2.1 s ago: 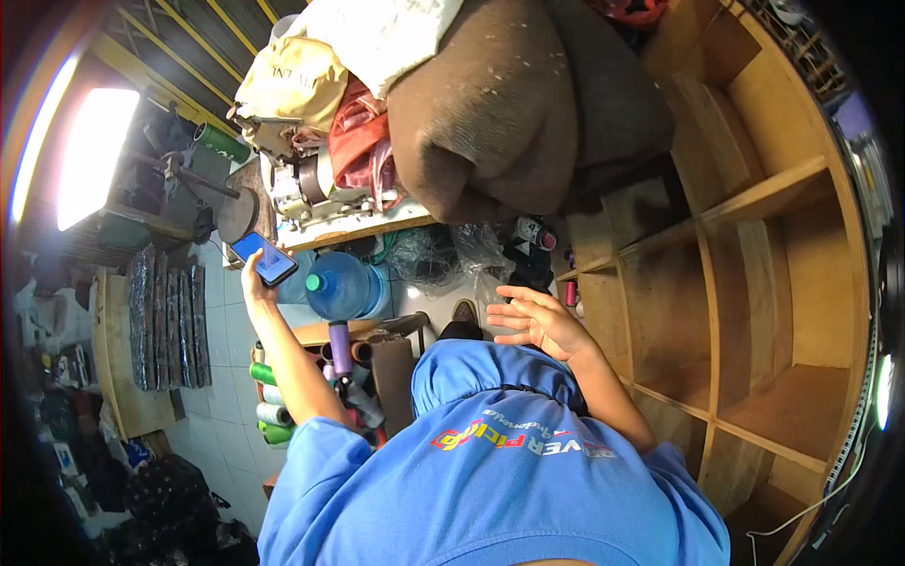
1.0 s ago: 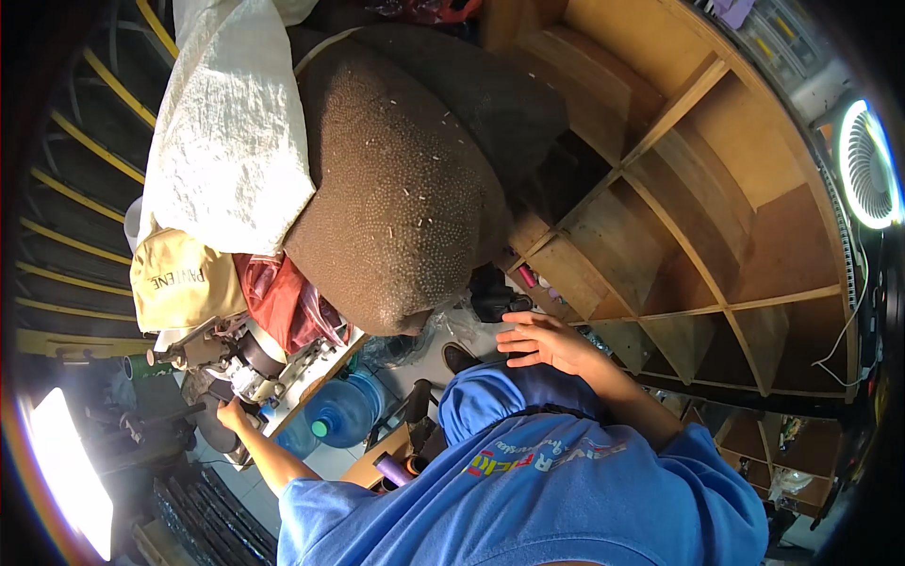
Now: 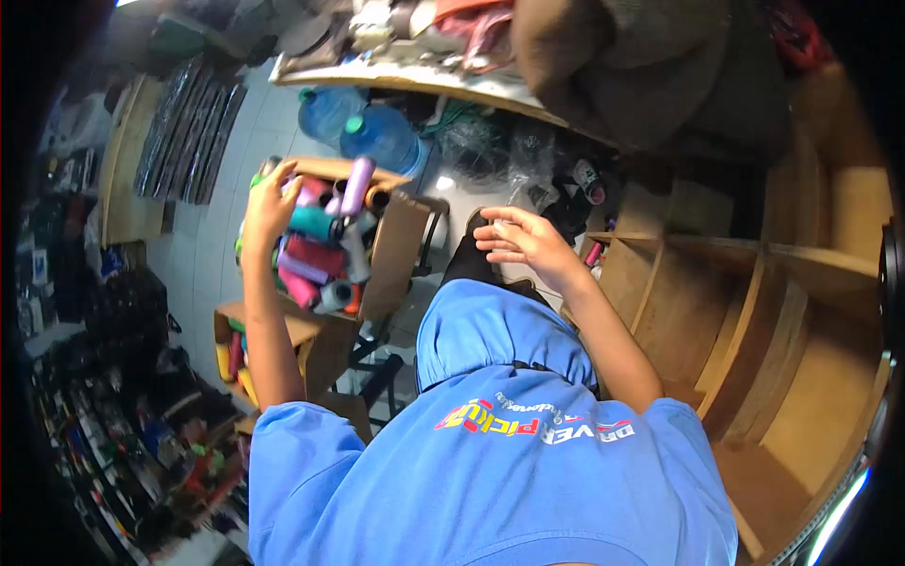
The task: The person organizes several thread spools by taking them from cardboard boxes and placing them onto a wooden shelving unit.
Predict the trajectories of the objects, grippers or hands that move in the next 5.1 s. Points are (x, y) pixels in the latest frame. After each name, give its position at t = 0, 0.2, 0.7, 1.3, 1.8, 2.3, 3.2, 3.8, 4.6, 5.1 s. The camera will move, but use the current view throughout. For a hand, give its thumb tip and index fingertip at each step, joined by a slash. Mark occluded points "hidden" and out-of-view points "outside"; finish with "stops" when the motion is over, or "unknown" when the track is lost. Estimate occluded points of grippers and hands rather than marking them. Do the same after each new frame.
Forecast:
teal thread spool: (314, 224) (314, 224) (310, 226) (316, 218) (366, 195) (702, 344) (669, 485) (609, 539) outside outside
maroon thread spool: (317, 256) (317, 256) (317, 256) (332, 258) (308, 243) (635, 275) (671, 409) (616, 468) (700, 544) hidden
left hand: (300, 174)/(294, 158) (288, 238)/(281, 222) (291, 251)/(274, 247) (311, 235)/(284, 231) (285, 238)/(284, 219) (655, 240)/(667, 211) (697, 469)/(712, 447) (637, 509)/(645, 500) outside unknown
right hand: (498, 217)/(484, 211) (437, 238)/(429, 228) (317, 218)/(320, 193) (323, 227)/(332, 203) (376, 182)/(372, 188) (702, 362)/(706, 310) (658, 489)/(681, 476) (598, 544)/(622, 517) outside outside

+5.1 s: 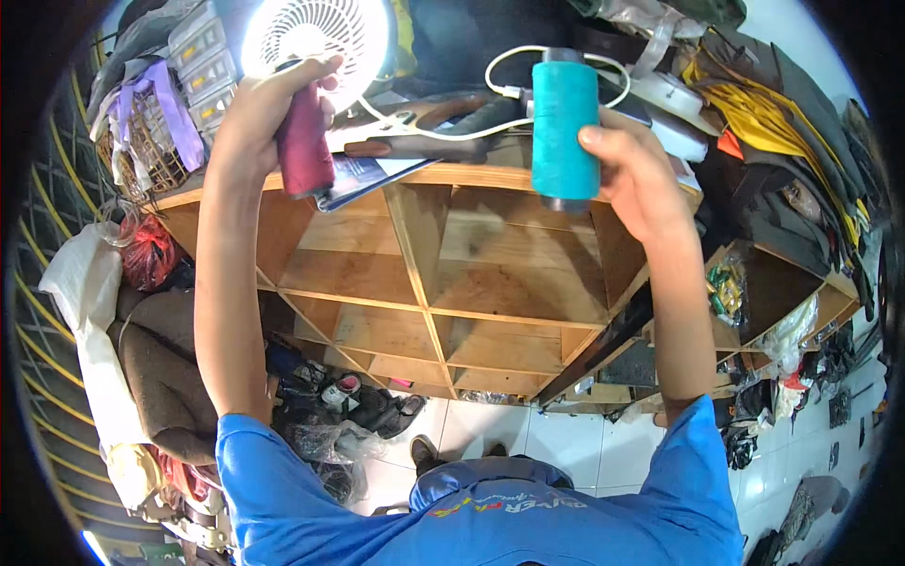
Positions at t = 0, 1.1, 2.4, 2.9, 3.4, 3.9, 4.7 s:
teal thread spool: (566, 130) (651, 241) hidden hidden (586, 196) stops
maroon thread spool: (303, 137) (275, 309) (437, 383) (416, 378) (545, 206) hidden hidden
white charging cable: (460, 136) (498, 110) stops
left hand: (336, 53)/(331, 64) (284, 243)/(267, 217) (425, 364)/(414, 340) (408, 361)/(389, 332) (551, 184)/(545, 163) (565, 171)/(559, 162) (563, 185)/(556, 175)
right hand: (588, 127)/(555, 114) (688, 268)/(631, 199) (572, 180)/(581, 170) (526, 193)/(538, 188) (557, 274)/(567, 260) (558, 281)/(564, 268) (554, 281)/(560, 272)

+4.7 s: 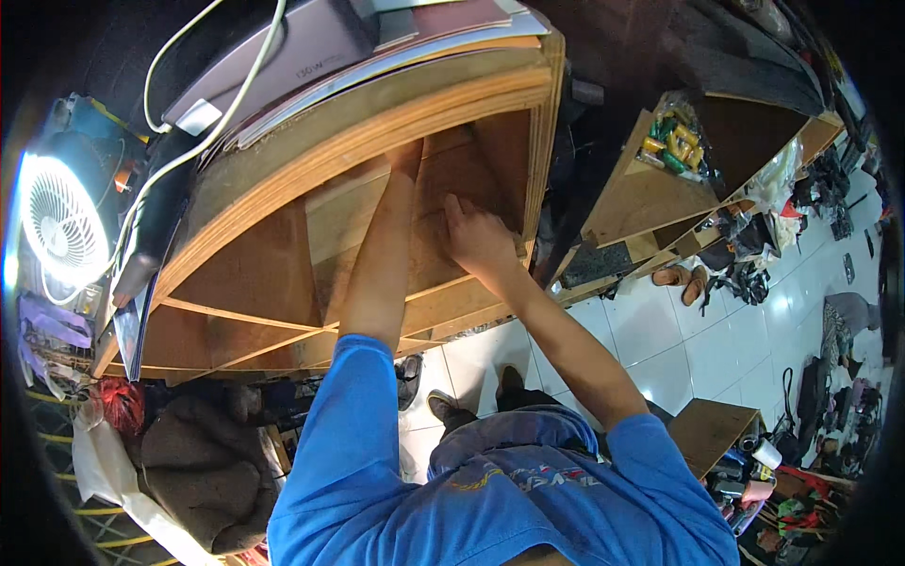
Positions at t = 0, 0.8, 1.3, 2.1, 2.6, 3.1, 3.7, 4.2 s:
slim lavender thread spool: hidden hidden outside outside outside outside (334, 533) (332, 517)
left hand: (421, 100)/(408, 93) (359, 307)/(348, 289) (363, 490)/(355, 483) outside outside outside (417, 548)/(413, 565) (421, 553)/outside
right hand: (452, 220)/(453, 207) (455, 204)/(451, 184) (363, 419)/(354, 416) outside (399, 565)/outside outside (326, 529)/(310, 517) (322, 501)/(307, 494)

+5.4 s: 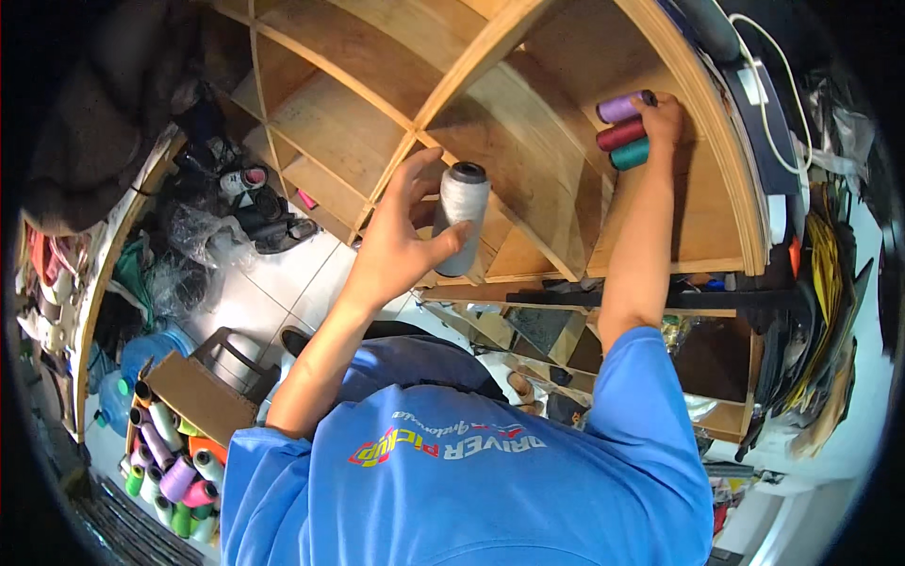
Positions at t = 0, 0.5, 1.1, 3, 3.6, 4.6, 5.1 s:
slim lavender thread spool: (624, 108) (608, 116) stops
light grey thread spool: (460, 218) (433, 222) (529, 170) (595, 103) stops
thick lavender thread spool: (178, 478) (178, 478) (178, 478) (178, 478) (178, 478) (177, 475) (135, 453)
pink thread spool: (199, 494) (199, 494) (199, 494) (199, 494) (199, 494) (198, 497) (168, 523)
left hand: (467, 227)/(439, 152) (441, 229)/(407, 164) (534, 199)/(511, 107) (185, 381)/(173, 365) (188, 492)/(166, 478) (222, 497)/(193, 488) (168, 521)/(153, 518)
right hand: (633, 91)/(647, 90) (615, 103)/(633, 102) (530, 185)/(534, 140) (215, 355)/(214, 352) (221, 459)/(195, 443) (200, 456)/(184, 444) (166, 433)/(158, 419)

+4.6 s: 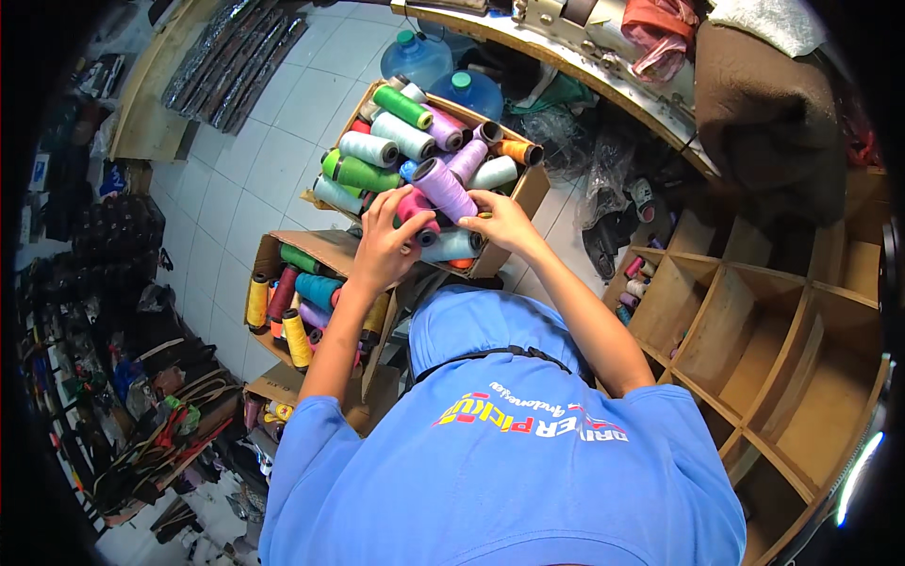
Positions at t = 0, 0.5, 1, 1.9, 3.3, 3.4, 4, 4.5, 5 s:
thick lavender thread spool: (445, 190) (541, 181) (743, 343) (730, 465) (747, 485) (747, 485) (755, 498) stops
pink thread spool: (417, 215) (423, 192) (695, 307) (722, 426) (698, 463) (703, 465) (731, 483) (756, 489) (757, 468)
left hand: (411, 242)/(431, 212) (418, 189)/(402, 149) (703, 298)/(707, 246) (718, 426)/(724, 406) (687, 465)/(701, 441) (689, 469)/(710, 438) (709, 487)/(752, 461) (711, 479)/(747, 471) (692, 475)/(716, 471)
right hand: (462, 219)/(463, 191) (545, 221)/(536, 192) (709, 362)/(704, 341) (698, 488)/(702, 462) (765, 487)/(770, 494) (765, 488)/(770, 496) (719, 481)/(735, 472) (767, 494)/(772, 498) (776, 470)/(781, 473)

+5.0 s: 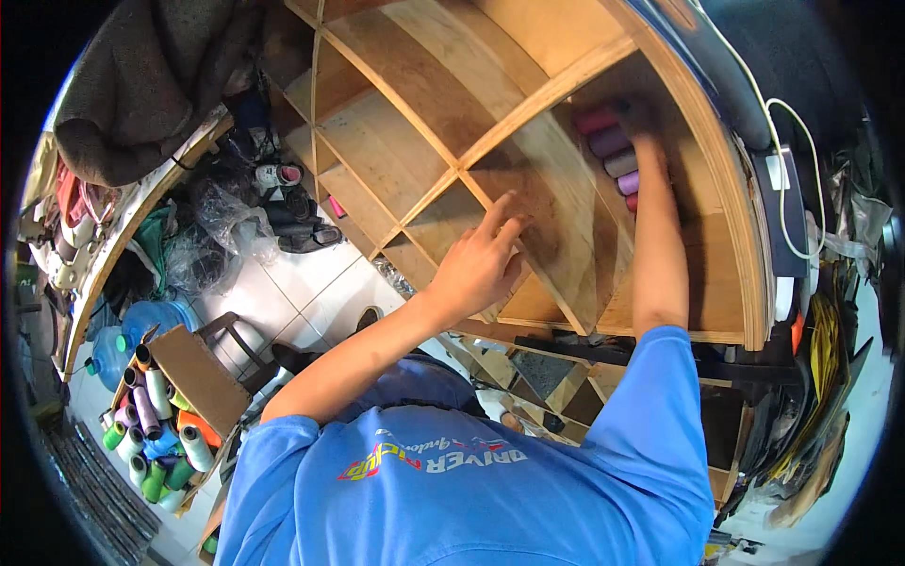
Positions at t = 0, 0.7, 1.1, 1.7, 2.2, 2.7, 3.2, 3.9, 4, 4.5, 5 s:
bright green thread spool: (115, 436) (115, 436) (115, 436) (118, 431) (116, 432) (93, 359) (414, 274) (583, 98) (585, 99) (595, 106) (595, 106)
pale blue thread spool: (139, 470) (139, 470) (139, 470) (140, 473) (128, 481) (89, 459) (289, 308) (480, 278) (470, 272) (483, 259) (568, 175)
left hand: (514, 258)/(523, 218) (246, 281)/(233, 261) (150, 464)/(142, 458) (155, 458)/(133, 448) (133, 477)/(118, 477) unknown
right hand: (612, 92)/(622, 85) (307, 293)/(291, 281) (168, 400)/(167, 390) (128, 425)/(120, 407) (121, 424)/(121, 410) (116, 339)/(114, 330) (467, 263)/(473, 223) (596, 74)/(617, 58) (595, 75)/(615, 59) (599, 103)/(613, 89) (548, 186)/(565, 164)

